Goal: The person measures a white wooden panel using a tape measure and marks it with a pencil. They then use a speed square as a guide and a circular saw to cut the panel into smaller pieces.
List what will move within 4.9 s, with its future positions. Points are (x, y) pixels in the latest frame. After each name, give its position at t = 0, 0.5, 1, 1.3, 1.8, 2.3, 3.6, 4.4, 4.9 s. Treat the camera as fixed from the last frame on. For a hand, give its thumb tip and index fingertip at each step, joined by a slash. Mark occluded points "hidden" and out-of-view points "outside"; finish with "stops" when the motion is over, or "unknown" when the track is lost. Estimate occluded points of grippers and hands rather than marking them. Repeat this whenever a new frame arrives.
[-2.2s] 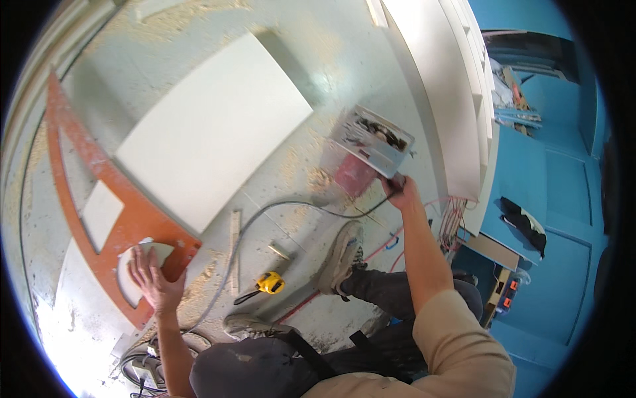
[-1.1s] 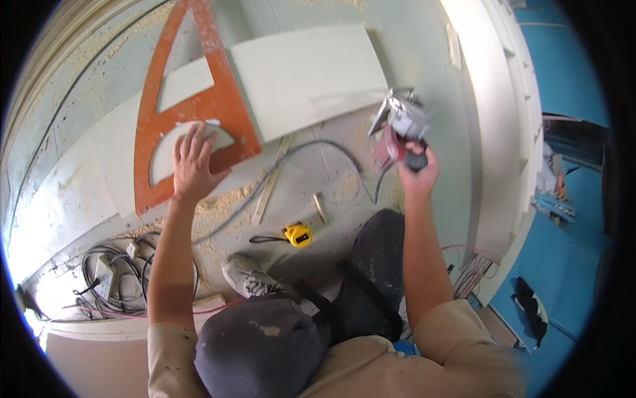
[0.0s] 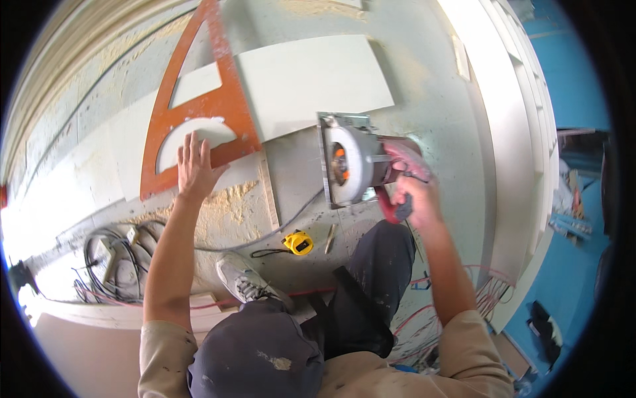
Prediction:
orange triangular speed square: (199, 106) (195, 107) (192, 108) (194, 106) (193, 107) (193, 107) (207, 117) (199, 118) (198, 112)
red and silver circular saw: (366, 164) (311, 154) (306, 147) (306, 147) (305, 147) (306, 147) (298, 125) (306, 115) (297, 95)
left hand: (225, 165)/(208, 139) (225, 166)/(211, 146) (229, 163)/(222, 143) (228, 163)/(217, 141) (227, 163)/(217, 141) (228, 163)/(214, 138) (215, 100)/(205, 72) (206, 101)/(201, 76) (206, 103)/(202, 79)
right hand: (404, 182)/(397, 159) (337, 169)/(333, 156) (331, 161)/(327, 149) (331, 160)/(327, 148) (330, 160)/(327, 148) (331, 161)/(327, 148) (323, 191)/(324, 180) (320, 199)/(321, 188) (311, 176)/(314, 164)

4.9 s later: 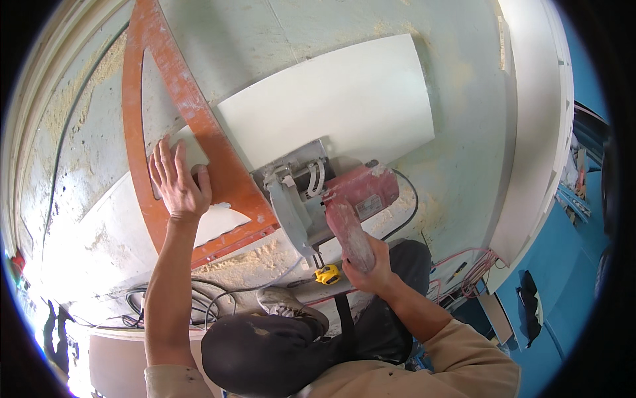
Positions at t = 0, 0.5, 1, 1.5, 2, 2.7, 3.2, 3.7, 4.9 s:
orange triangular speed square: (194, 184) (194, 185) (196, 187) (200, 186) (197, 174) (188, 190) (155, 202) stops
red and silver circular saw: (328, 202) (307, 170) (285, 126) (246, 54) (441, 173) (454, 180) (459, 210) stops
short white panel piece: (336, 104) (336, 104) (336, 104) (336, 104) (336, 104) (336, 104) (336, 104) (336, 96) (282, 173)
left hand: (199, 168)/(181, 140) (201, 170)/(185, 142) (201, 168)/(184, 141) (195, 164)/(182, 139) (191, 156)/(175, 133) (267, 208)/(277, 183) (279, 243)/(275, 228) (305, 217)/(287, 192) (264, 262)/(252, 254)
right hand: (342, 262)/(345, 246) (333, 232)/(334, 219) (312, 181)/(315, 167) (274, 83)/(263, 63) (470, 210)/(473, 199) (465, 215)/(458, 210) (351, 225)/(353, 213) (373, 115)/(394, 97) (354, 242)/(361, 239)

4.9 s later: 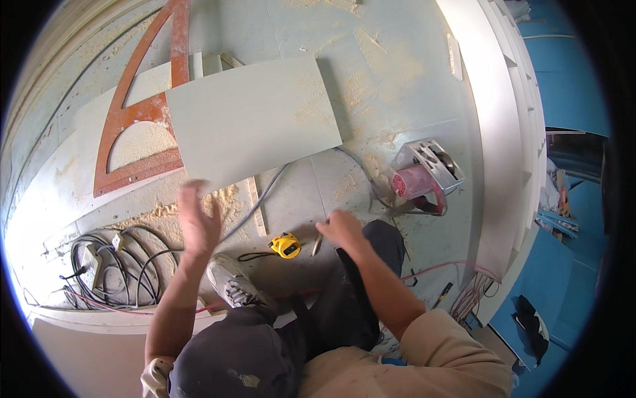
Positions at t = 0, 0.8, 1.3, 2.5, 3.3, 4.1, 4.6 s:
yellow tape measure: (285, 246) (259, 243) (241, 245) (181, 205) (178, 217) (205, 261) (175, 244)
wooden pencil: (317, 244) (273, 233) (255, 244) (356, 140) (353, 139) (261, 184) hidden
short white panel piece: (253, 117) (253, 117) (253, 117) (253, 117) (253, 117) (253, 117) (335, 83)
left hand: (218, 205)/(209, 187) (257, 236)/(254, 214) (240, 234)/(245, 232) (186, 198)/(189, 197) (186, 199)/(192, 196) (209, 228)/(215, 241) (162, 211)/(175, 220)
right hand: (319, 222)/(327, 223) (264, 234)/(260, 232) (251, 248)/(248, 225) (342, 137)/(345, 143) (340, 136)/(342, 140) (266, 174)/(262, 179) (365, 111)/(358, 115)

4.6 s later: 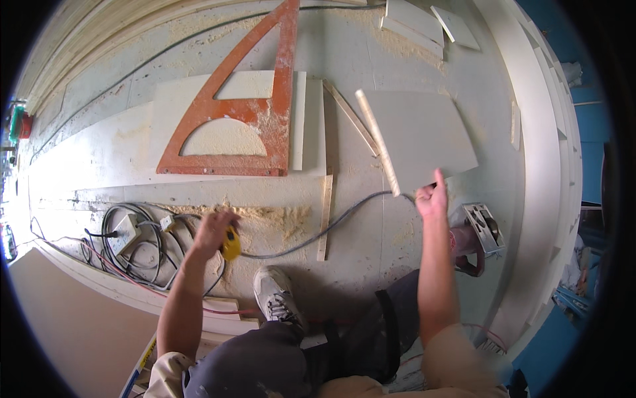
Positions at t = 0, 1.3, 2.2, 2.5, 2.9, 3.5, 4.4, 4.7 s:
orange triangular speed square: (238, 108) (273, 120) (270, 106) (350, 82) (363, 96) (251, 208) (236, 173) (293, 109)
yellow tape measure: (231, 245) (187, 209) (200, 225) stops
short white panel piece: (419, 137) (459, 124) stops
longer white panel piece: (229, 121) (253, 130) (264, 134) (267, 135) (267, 136) (270, 136) (270, 123) (270, 137)
left hand: (228, 210)/(237, 222) (199, 177)/(177, 168) (191, 194)/(196, 195) (195, 196)/(201, 198) (194, 194)/(203, 195) (193, 195)/(201, 196) stops
right hand: (437, 168)/(431, 170) (336, 163)/(353, 154) (334, 151)/(328, 129) (414, 114)/(398, 93) (392, 138)/(393, 122) (322, 223)/(332, 230) (281, 156)/(303, 151) (356, 88)/(380, 90)

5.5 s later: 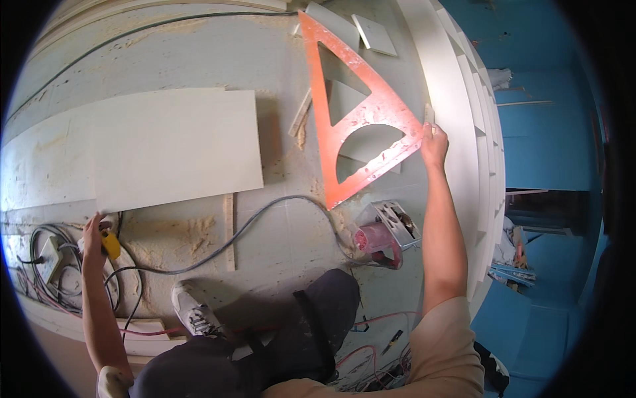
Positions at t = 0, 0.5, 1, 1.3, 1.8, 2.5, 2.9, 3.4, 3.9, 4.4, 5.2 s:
orange triangular speed square: (356, 116) (347, 127) stops
yellow tape measure: (110, 245) (183, 262) (216, 256) (285, 185) (274, 179) (274, 181) (273, 181) (271, 182) (279, 182) stops
wooden pencil: hidden (215, 236) hidden hidden hidden hidden hidden hidden (268, 195) (257, 198) (256, 197)
left hand: (97, 213)/(104, 216) (167, 227)/(175, 224) (195, 258)/(194, 250) (92, 212)/(92, 204) (99, 210)/(100, 208) (93, 203)/(94, 203) (255, 196)/(260, 197) (258, 185)/(267, 191) (259, 189)/(265, 192) (260, 195)/(265, 195) (259, 195)/(265, 195)
right hand: (427, 122)/(425, 127) (213, 239)/(204, 228) (222, 258)/(225, 247) (288, 189)/(292, 185) (271, 180)/(274, 178) (269, 182)/(273, 183) (272, 183)/(272, 184) (274, 171)/(277, 166) (260, 195)/(259, 192) (249, 196)/(252, 195) (248, 195)/(251, 195)

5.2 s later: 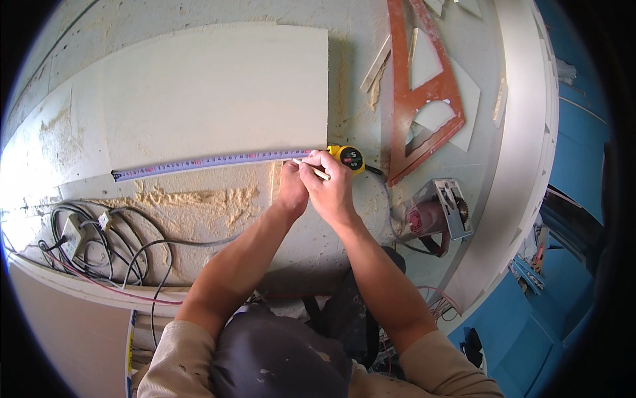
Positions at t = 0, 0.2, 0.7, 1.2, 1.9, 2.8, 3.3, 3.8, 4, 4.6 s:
orange triangular speed square: (428, 92) (428, 92) (428, 92) (428, 92) (428, 92) (412, 87) (332, 94) (209, 97) (214, 100) (215, 70)
yellow tape measure: (347, 158) (347, 158) (335, 156) (354, 239) (373, 242) (362, 247) (362, 247) (362, 247) hidden hidden
wooden pencil: (313, 169) (312, 169) hidden hidden hidden (346, 222) stops
longer white panel piece: (218, 96) (218, 96) (218, 96) (218, 96) (226, 86) (225, 82) stops
left hand: (315, 159)/(322, 160) (313, 159)/(321, 161) (313, 153)/(325, 156) (239, 215)/(243, 207) (150, 157)/(131, 118) (253, 200)/(249, 164) (243, 194)/(249, 191) (123, 192)/(127, 185) (181, 195)/(174, 161) (220, 158)/(221, 109)
right hand: (303, 165)/(307, 165) (301, 164)/(305, 163) (327, 150)/(333, 142) (332, 217)/(345, 208) (334, 224)/(354, 205) (406, 147)/(404, 145) (326, 164)/(331, 149) (339, 132)/(347, 125) (320, 118)/(331, 111) (319, 126)/(328, 117)

